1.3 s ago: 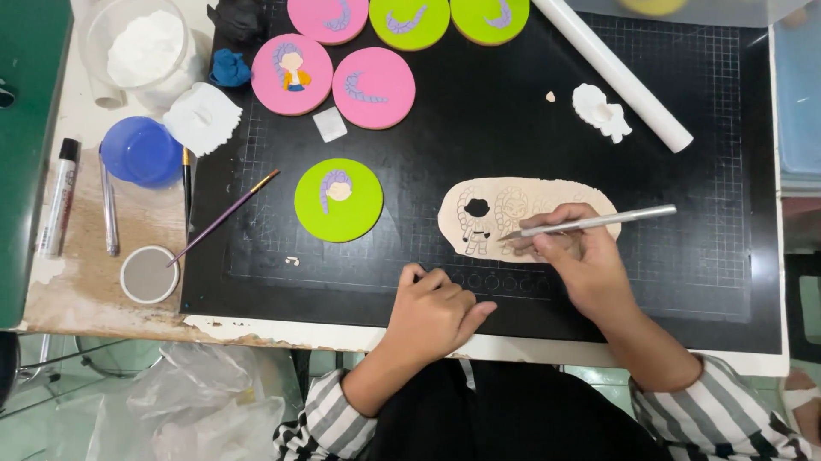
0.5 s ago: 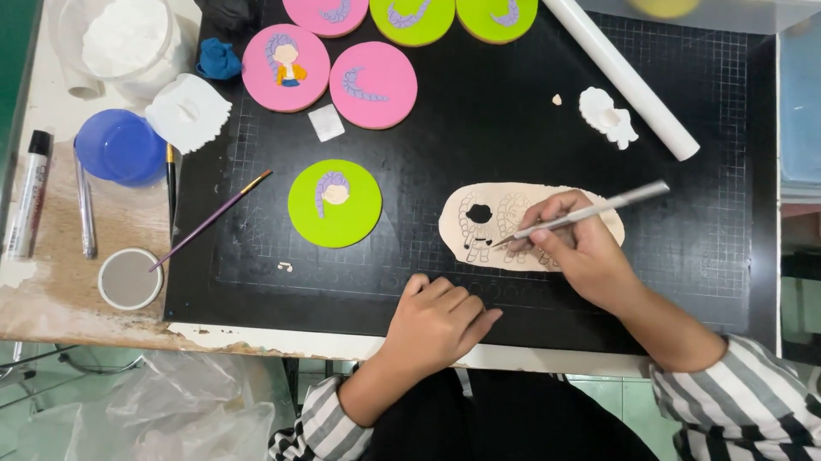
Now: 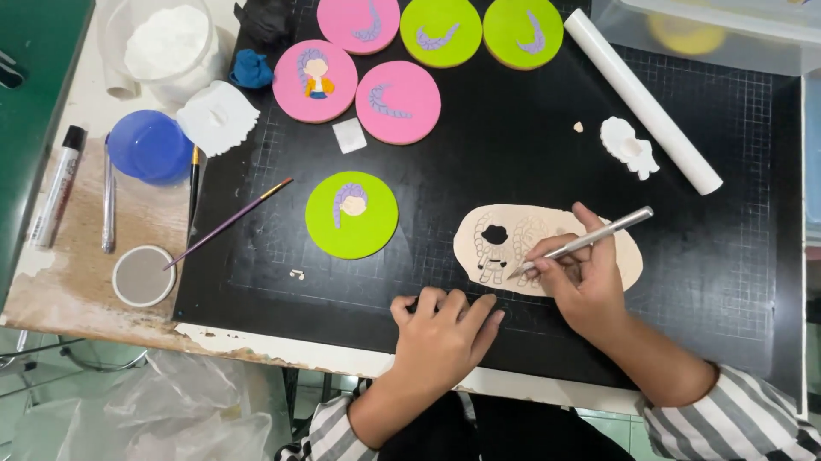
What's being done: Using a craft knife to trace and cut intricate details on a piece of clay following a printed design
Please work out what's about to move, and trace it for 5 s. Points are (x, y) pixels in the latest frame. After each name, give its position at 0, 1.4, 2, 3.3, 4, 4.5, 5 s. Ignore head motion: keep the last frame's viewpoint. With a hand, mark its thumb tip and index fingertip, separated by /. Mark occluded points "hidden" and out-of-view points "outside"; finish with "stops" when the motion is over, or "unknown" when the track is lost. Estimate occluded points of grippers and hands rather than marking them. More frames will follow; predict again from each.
silver craft knife: (580, 243) (572, 241) (604, 303) (577, 322) (583, 314) (597, 258) (550, 250)
right hand: (539, 264)/(573, 207) (533, 260)/(555, 215) (540, 296)/(558, 308) (524, 302)/(553, 318) (532, 295)/(557, 316) (545, 268)/(571, 248) (520, 271)/(557, 212)

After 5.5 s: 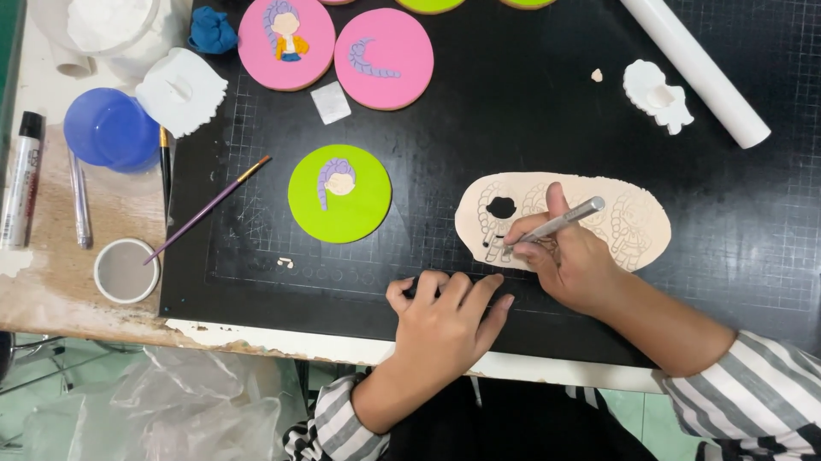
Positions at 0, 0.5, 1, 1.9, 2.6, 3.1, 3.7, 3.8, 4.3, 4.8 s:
silver craft knife: (554, 225) (550, 225) (550, 222) (560, 208) (560, 208) (577, 231) (575, 235) (576, 236) (580, 233) (580, 227)
right hand: (521, 251)/(553, 187) (519, 250)/(547, 189) (519, 248)/(552, 184) (523, 231)/(538, 207) (524, 230)/(539, 208) (525, 236)/(527, 245) (525, 241)/(532, 250) (527, 240)/(534, 255) (531, 237)/(532, 248) (538, 237)/(548, 200)

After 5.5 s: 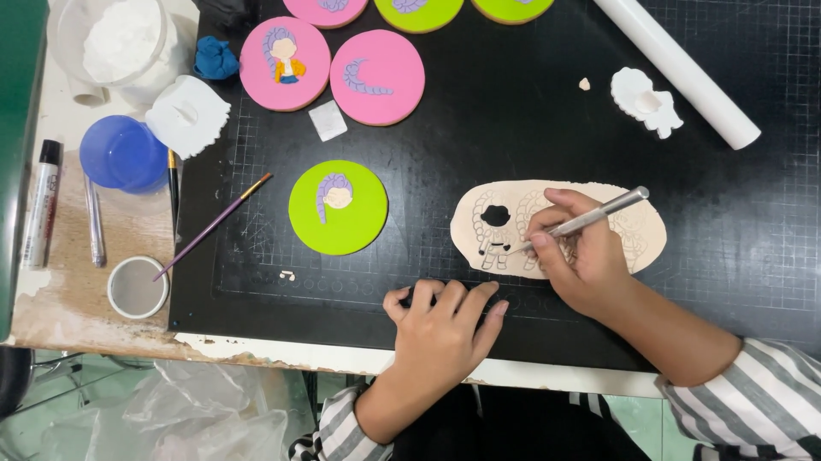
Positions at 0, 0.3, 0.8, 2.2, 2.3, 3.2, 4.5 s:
silver craft knife: (576, 223) (575, 219) (582, 215) (590, 207) (589, 207) (588, 207) (601, 245)
left hand: (502, 298)/(491, 287) (491, 285)/(484, 261) (497, 272)/(500, 265) (279, 294)/(275, 291) (278, 296)/(277, 291) (290, 297)/(277, 290) (406, 314)/(398, 296)
right hand: (536, 236)/(548, 196) (536, 234)/(547, 193) (546, 228)/(554, 185) (553, 217)/(571, 178) (552, 217)/(571, 178) (552, 215)/(569, 176) (560, 247)/(567, 236)

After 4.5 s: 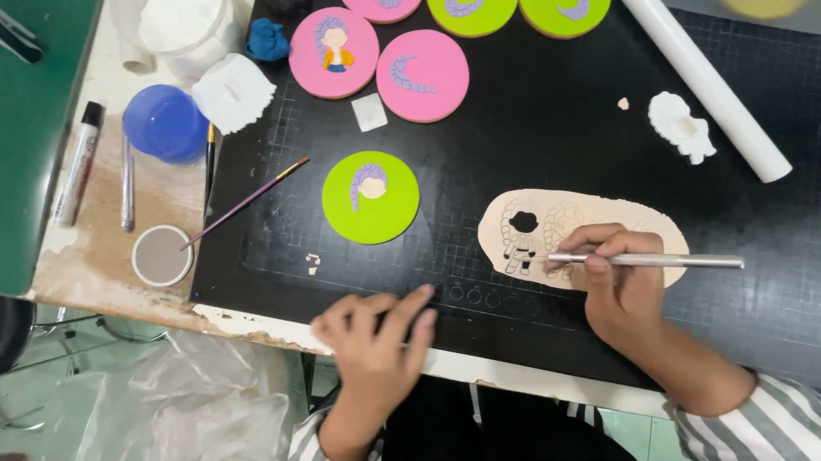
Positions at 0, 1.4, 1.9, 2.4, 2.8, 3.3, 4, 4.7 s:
silver craft knife: (636, 260) (606, 268) (611, 270) (638, 271) (616, 262) (613, 262) (604, 337) (592, 343)
left hand: (431, 310)/(425, 291) (467, 290)/(505, 266) (465, 290)/(505, 266) (465, 292)/(503, 267) (466, 291)/(502, 267) (467, 290)/(502, 267) (467, 294)/(501, 270) (473, 287)/(504, 271)
right hand: (594, 258)/(602, 248) (554, 264)/(577, 257) (557, 266)/(579, 260) (579, 268)/(604, 256) (562, 265)/(583, 250) (559, 264)/(579, 248) (551, 315)/(574, 324) (542, 318)/(576, 328)

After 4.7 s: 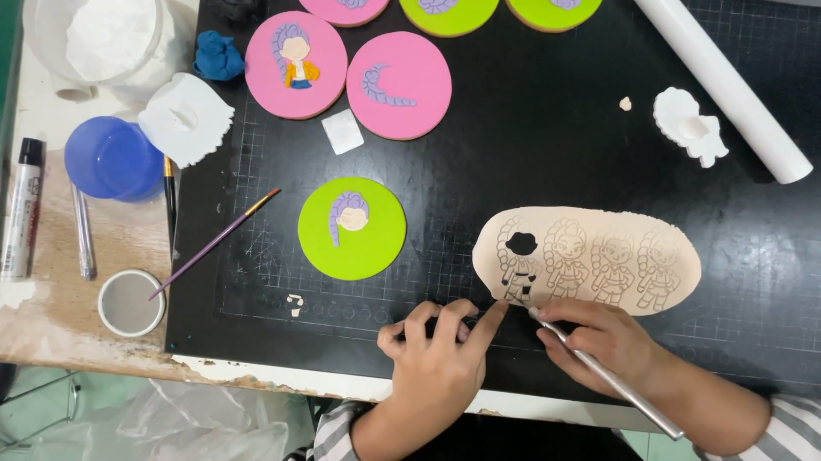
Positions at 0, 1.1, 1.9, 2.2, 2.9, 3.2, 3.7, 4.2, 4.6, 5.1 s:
silver craft knife: (598, 368) (614, 358) (564, 232) (549, 233) (545, 230) (544, 230) (545, 230) (549, 226) (582, 247) (608, 303)
left hand: (469, 321)/(501, 303) (463, 322)/(500, 304) (455, 334)/(491, 313) (460, 331)/(491, 312) stops
right hand: (544, 340)/(580, 352) (554, 330)/(580, 340) (540, 260)/(573, 185) (531, 263)/(551, 189) (526, 263)/(544, 190) (526, 263)/(544, 190) (526, 261)/(548, 189) (530, 254)/(552, 184) (537, 268)/(540, 255) (549, 298)/(562, 312)

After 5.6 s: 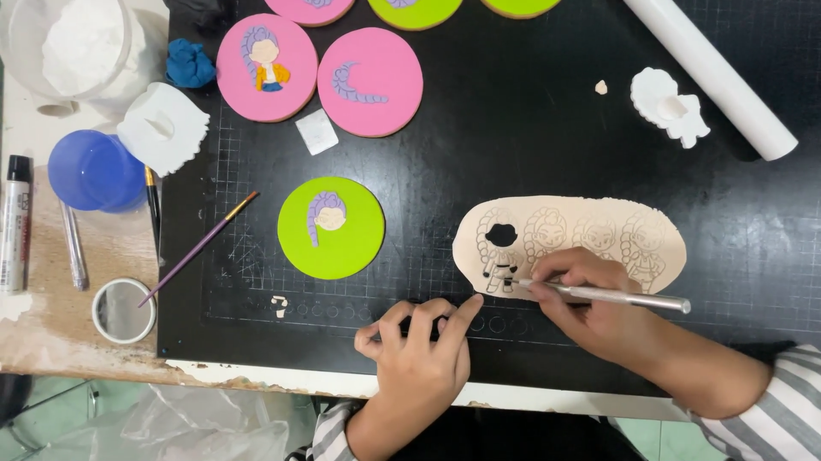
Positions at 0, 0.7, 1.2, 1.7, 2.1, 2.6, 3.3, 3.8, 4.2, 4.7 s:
silver craft knife: (595, 295) (592, 322) (597, 268) (596, 268) (598, 268) (600, 268) (628, 260) (606, 257) stops
left hand: (443, 318)/(476, 299) (501, 339)/(495, 334) (461, 342)/(472, 344) (461, 341)/(472, 342) (475, 311)/(473, 280) (489, 301)/(491, 294) (305, 336)/(296, 330) (260, 335)/(255, 327) (253, 331)/(250, 317) (259, 327)/(251, 321)
right hand: (535, 289)/(550, 304) (554, 329)/(577, 320) (560, 269)/(578, 261) (561, 269)/(575, 261) (564, 269)/(577, 261) (569, 267)/(576, 259) (601, 257)/(616, 243) (591, 249)/(606, 235) stops

